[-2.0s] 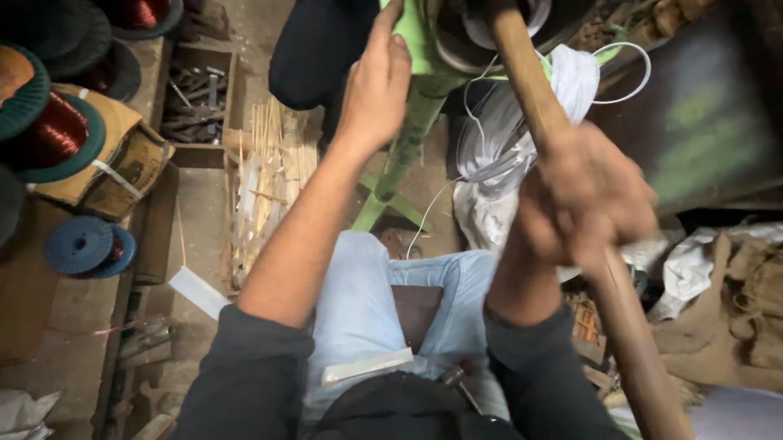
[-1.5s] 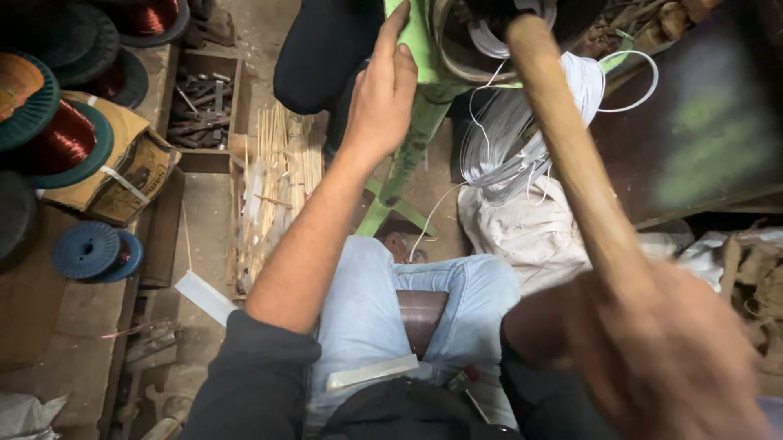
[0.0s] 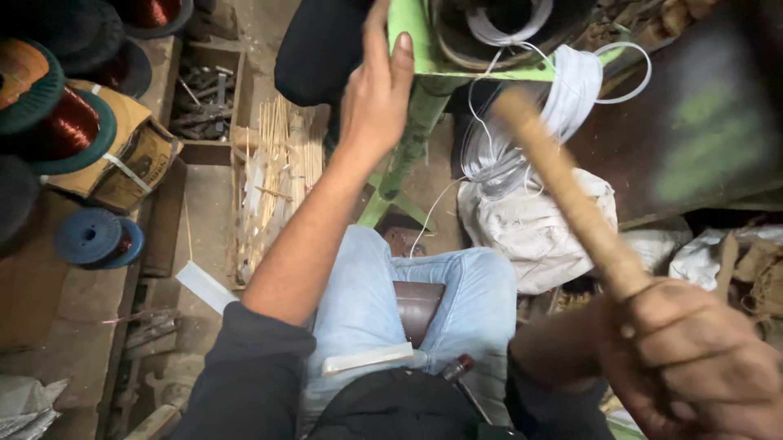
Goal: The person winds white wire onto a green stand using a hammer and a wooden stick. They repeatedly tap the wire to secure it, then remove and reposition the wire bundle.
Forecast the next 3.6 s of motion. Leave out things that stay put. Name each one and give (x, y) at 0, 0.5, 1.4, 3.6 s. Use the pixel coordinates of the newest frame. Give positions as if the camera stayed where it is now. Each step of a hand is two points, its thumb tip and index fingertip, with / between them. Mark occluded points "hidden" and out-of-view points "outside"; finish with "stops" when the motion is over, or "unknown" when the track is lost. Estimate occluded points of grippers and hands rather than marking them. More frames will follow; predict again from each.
long wooden stick: (612, 263) (592, 366) (215, 314) (298, 292)
left hand: (405, 44)/(381, 1) (409, 340)/(410, 286) (225, 402)/(203, 402) (299, 241)/(311, 226)
right hand: (681, 410)/(676, 388) (498, 353)/(486, 336) (461, 358)/(462, 349) (452, 349)/(454, 323)

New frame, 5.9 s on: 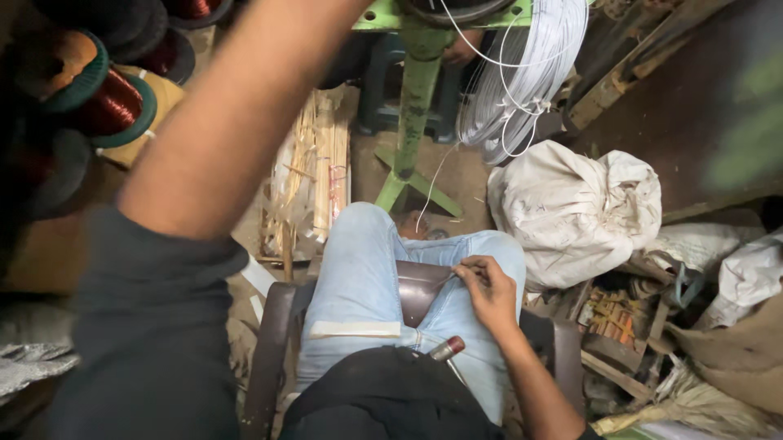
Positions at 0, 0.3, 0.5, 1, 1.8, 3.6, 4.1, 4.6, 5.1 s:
red-tipped hammer with metal handle: (458, 372) (458, 372) (458, 372) (458, 372) (458, 372) (458, 372) (458, 372) (463, 377) (542, 273)
right hand: (462, 270)/(466, 262) (465, 268)/(469, 263) (465, 269)/(469, 263) (450, 281)/(456, 275) (510, 203)/(519, 203) unknown

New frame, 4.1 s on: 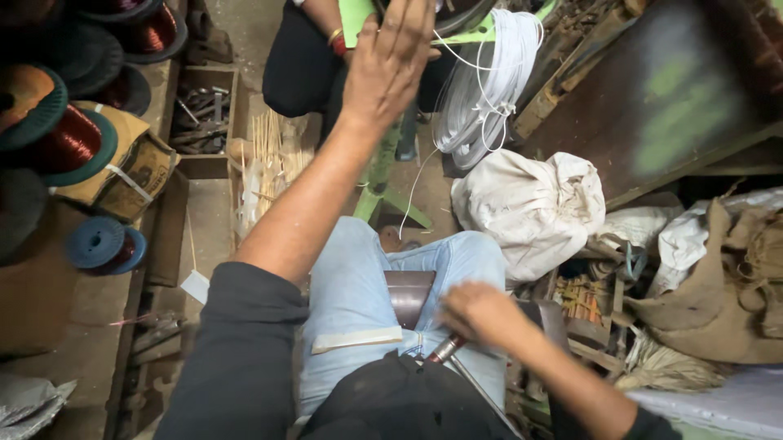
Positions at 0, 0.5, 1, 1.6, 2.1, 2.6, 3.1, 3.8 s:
red-tipped hammer with metal handle: (469, 376) (464, 369) (526, 253) (522, 49) (515, 36) (515, 33) (537, 59) (545, 49)
left hand: (422, 50)/(423, 2) (416, 49)/(421, 12) (430, 47)/(428, 9) (436, 42)/(430, 5) (424, 37)/(430, 3) (423, 39)/(427, 6) (409, 41)/(417, 17) (414, 44)/(423, 19)
right hand: (441, 318)/(443, 301) (464, 369)/(469, 342) (533, 274)/(536, 250) (533, 49)/(543, 31) (529, 40)/(541, 24) (538, 41)/(545, 26) (545, 60)/(556, 35) (536, 35)/(547, 33)

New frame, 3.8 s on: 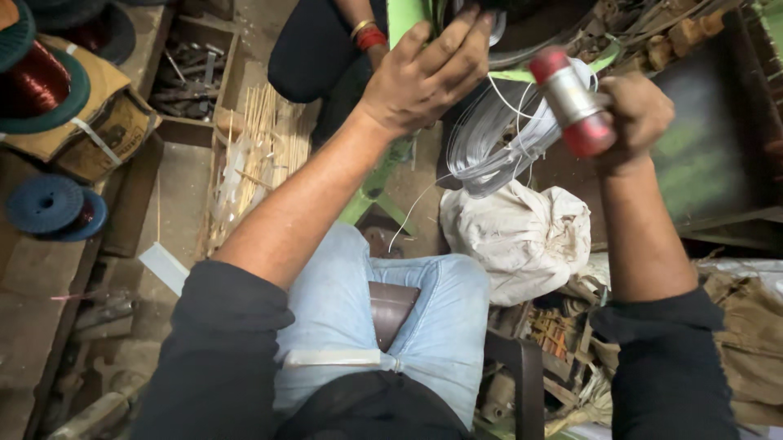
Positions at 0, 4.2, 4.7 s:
red-tipped hammer with metal handle: (593, 104) (584, 248) (625, 179)
green swivel stand holding a motor housing: (447, 61) hidden (443, 121)
right hand: (585, 87)/(597, 86) (573, 282)/(590, 247) (628, 183)/(647, 131)

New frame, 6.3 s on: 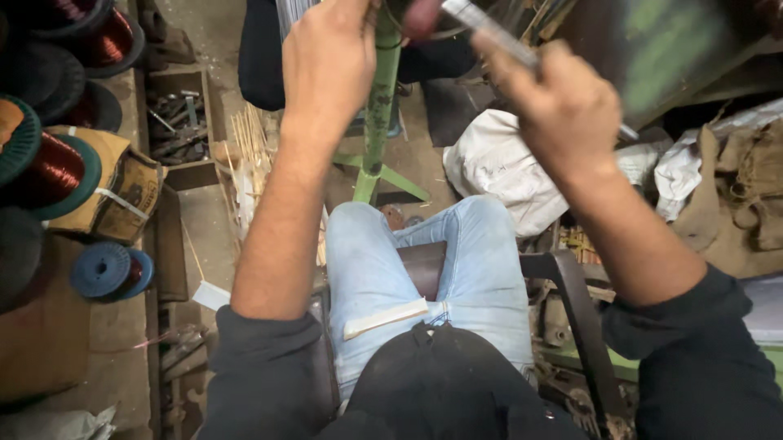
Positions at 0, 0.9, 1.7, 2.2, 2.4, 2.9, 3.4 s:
red-tipped hammer with metal handle: (502, 39) (607, 94) (469, 266) (541, 160) (499, 69) (508, 25) (511, 5)
green swivel stand holding a motor housing: (388, 43) (393, 6) (449, 10) (410, 21) (384, 10) stops
left hand: (376, 4)/outside (458, 35)/outside (470, 15)/outside (427, 58)/(418, 11) (413, 58)/(414, 17) (422, 58)/(427, 20) (418, 60)/(424, 18)
right hand: (536, 75)/(489, 35) (579, 143)/(608, 107) (476, 283)/(468, 259) (536, 192)/(540, 160) (539, 93)/(501, 72) (539, 57)/(492, 23) (543, 68)/(520, 22)

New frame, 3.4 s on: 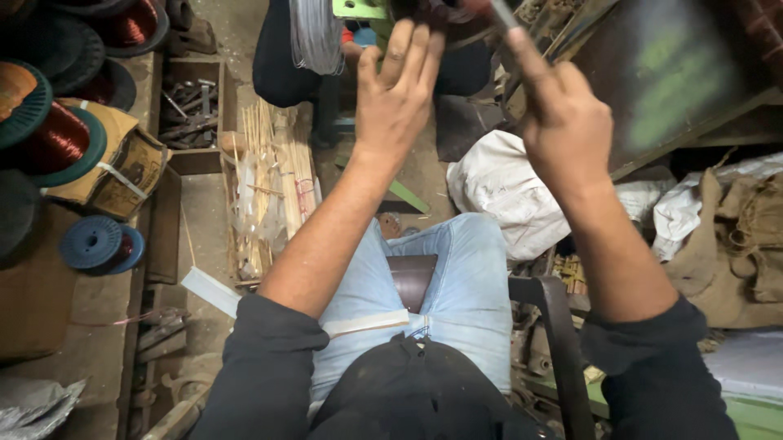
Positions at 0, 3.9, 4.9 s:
red-tipped hammer with metal handle: (508, 24) (442, 327) (442, 327)
green swivel stand holding a motor housing: (391, 22) hidden (428, 120)
coiled white wire bundle: (316, 37) (316, 37) (534, 66)
right hand: (540, 92)/(518, 43) (532, 47)/(511, 46) outside

